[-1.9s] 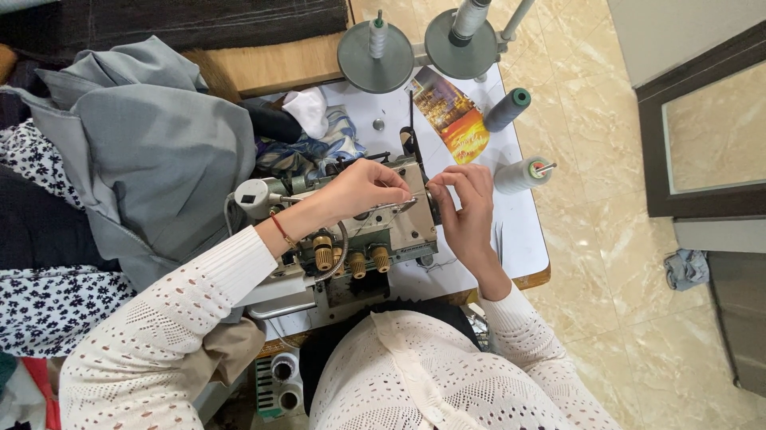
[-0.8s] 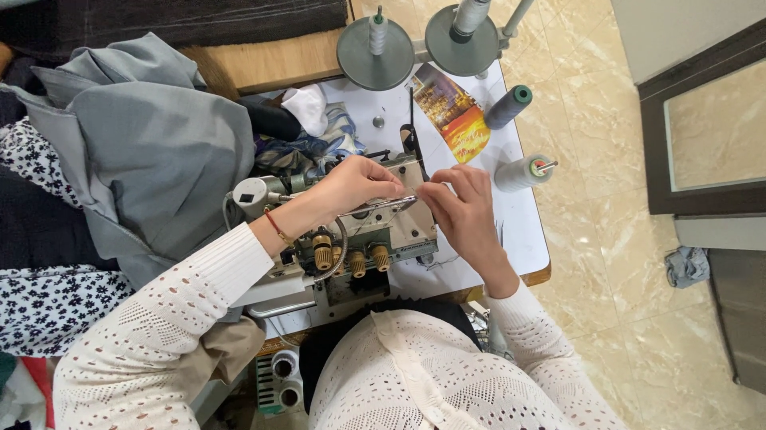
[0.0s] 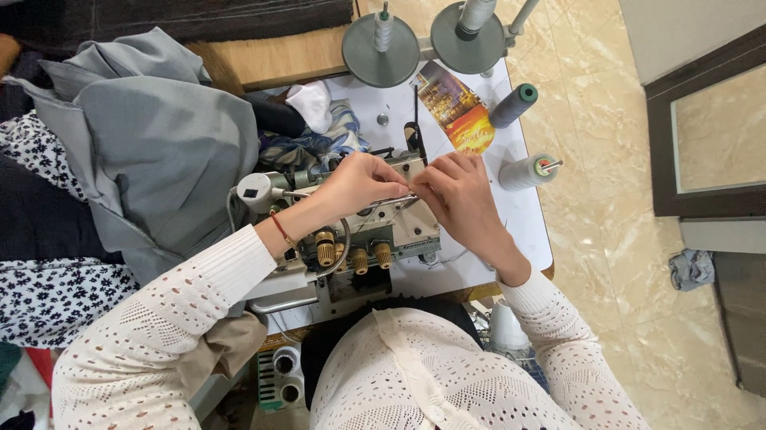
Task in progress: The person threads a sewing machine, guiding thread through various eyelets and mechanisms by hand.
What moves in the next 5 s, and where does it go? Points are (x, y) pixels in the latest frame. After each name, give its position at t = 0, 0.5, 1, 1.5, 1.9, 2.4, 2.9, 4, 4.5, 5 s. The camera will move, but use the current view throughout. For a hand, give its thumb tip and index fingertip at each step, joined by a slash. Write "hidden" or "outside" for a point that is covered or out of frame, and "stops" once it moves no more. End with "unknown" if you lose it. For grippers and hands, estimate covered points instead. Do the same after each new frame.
right hand: (414, 184)/(413, 185) (413, 184)/(416, 189) (431, 170)/(421, 174) (409, 189)/(414, 186) (411, 189)/(414, 186) (413, 187)/(416, 182) (410, 190)/(414, 188) (410, 185)/(415, 183) stops

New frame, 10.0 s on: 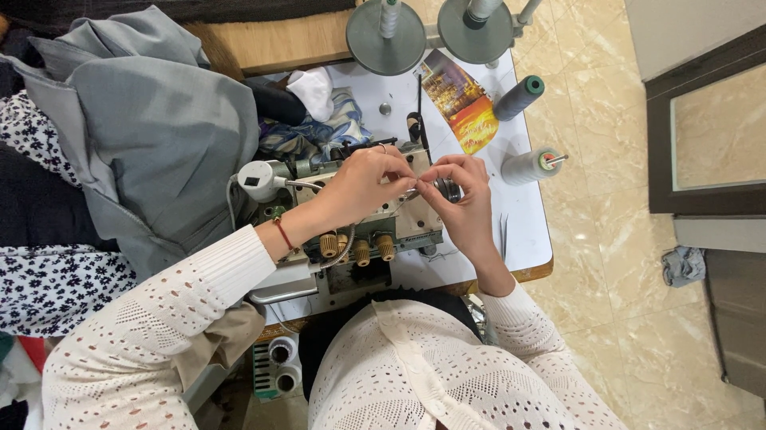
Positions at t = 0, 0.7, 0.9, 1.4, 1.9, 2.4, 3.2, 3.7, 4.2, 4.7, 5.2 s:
thin sewing thread: (416, 180) (415, 180) (419, 179) (416, 182) (415, 181) (417, 181) (421, 181) (422, 180) (423, 179) (426, 177) (432, 177)
right hand: (415, 184)/(422, 181) (416, 183)/(420, 180) (423, 179)/(424, 177) (420, 186)/(420, 183) (419, 185)/(420, 181) (419, 185)/(422, 183) (425, 180)/(426, 180) (424, 180)/(425, 180) (429, 179)/(430, 180) (435, 176)/(435, 178) (450, 169)/(446, 166)

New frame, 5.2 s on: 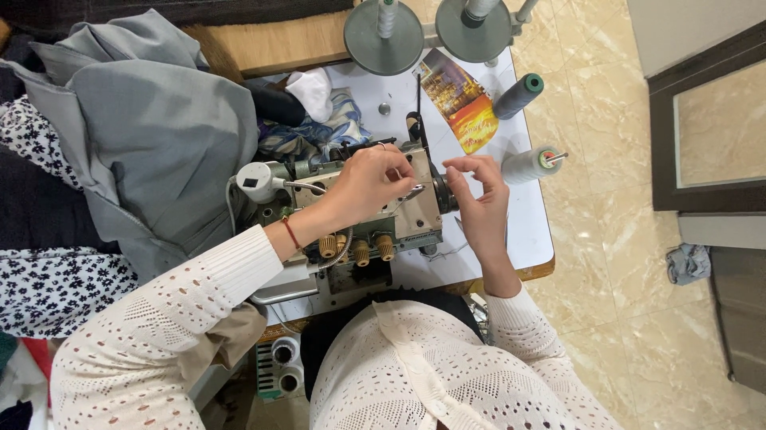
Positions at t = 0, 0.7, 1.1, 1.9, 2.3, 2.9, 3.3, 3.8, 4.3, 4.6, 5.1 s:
thin sewing thread: (431, 176) (428, 178) (433, 178) (428, 179) (431, 179) (433, 173) (425, 169) (417, 172) (434, 160) (450, 154) (444, 160)
left hand: (409, 182)/(412, 187) (411, 184)/(415, 186) (421, 184)/(427, 182) (416, 183)/(422, 184) (414, 183)/(412, 187) (416, 169)/(405, 173) (424, 159)/(415, 169) (415, 159)/(412, 167) (420, 145)/(417, 158) (443, 141)/(436, 149) (427, 174)/(419, 173)
right hand: (449, 167)/(445, 164) (436, 171)/(433, 180) (440, 164)/(438, 181) (431, 175)/(434, 169) (442, 167)/(445, 176) (454, 162)/(449, 171) (425, 173)/(427, 161) (411, 180)/(416, 181) (441, 163)/(439, 165) (448, 160)/(447, 147) (454, 144)/(452, 150)

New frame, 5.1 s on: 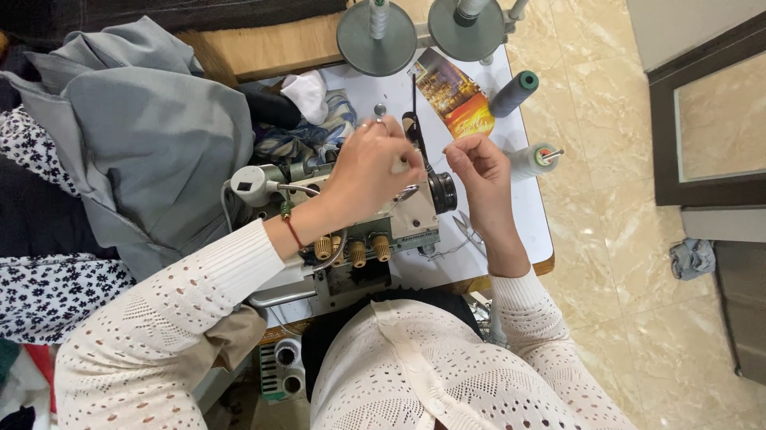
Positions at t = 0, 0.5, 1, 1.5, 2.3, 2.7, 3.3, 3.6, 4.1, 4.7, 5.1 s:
thin sewing thread: (437, 160) (430, 163) (445, 166) (448, 172) (413, 182) (416, 175) (402, 181) (405, 175) (396, 179) (394, 179) (389, 180)
left hand: (420, 174)/(412, 173) (410, 184)/(404, 186) (406, 177)/(406, 177) (403, 180)/(402, 177) (395, 167)/(396, 172) (384, 174)/(397, 161) (404, 185)/(400, 186) (397, 184)/(396, 187) (391, 183)/(392, 185) (394, 191)/(392, 187) (385, 189)/(390, 189)
right hand: (446, 144)/(444, 150) (459, 137)/(459, 149) (528, 124)/(525, 135) (521, 151)/(523, 162) (417, 182)/(426, 175) (388, 177)/(393, 178) (396, 175)/(395, 172) (418, 163)/(421, 142) (405, 169)/(414, 156) stops

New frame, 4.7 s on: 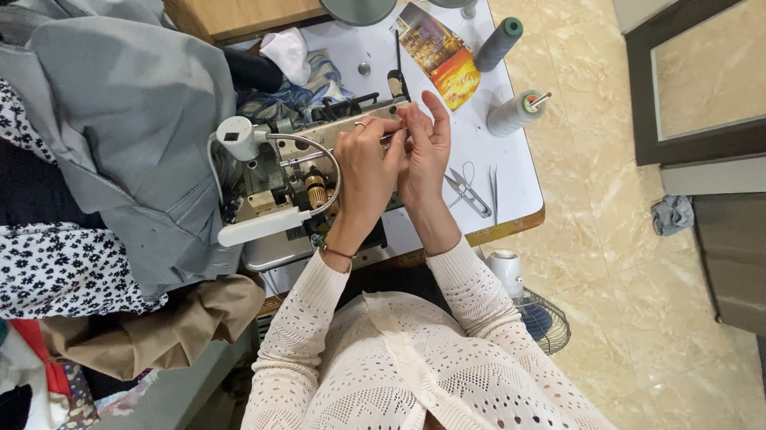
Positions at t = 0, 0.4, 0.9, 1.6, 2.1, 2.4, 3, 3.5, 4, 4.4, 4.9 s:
thin sewing thread: (402, 122) (397, 123) (406, 123) (410, 126) (410, 123) (409, 122) (412, 115) (353, 77) (474, 90) (507, 89) (517, 82)
left hand: (403, 133)/(401, 129) (395, 129)/(399, 131) (405, 130)/(406, 129) (407, 125)/(407, 127) (407, 123)/(407, 123) (406, 123)/(406, 123) (412, 118)/(412, 120) (349, 72)/(349, 74) (466, 86)/(462, 93) (506, 93)/(504, 97) (492, 97)/(488, 104)
right hand: (409, 108)/(423, 95) (407, 109)/(419, 96) (410, 116)/(419, 96) (479, 227)/(469, 221) (463, 230)/(455, 222) (460, 231)/(451, 222) (475, 221)/(465, 213) (488, 183)/(465, 181) (521, 143)/(535, 117) (500, 97)/(499, 87) (551, 51)/(554, 52)

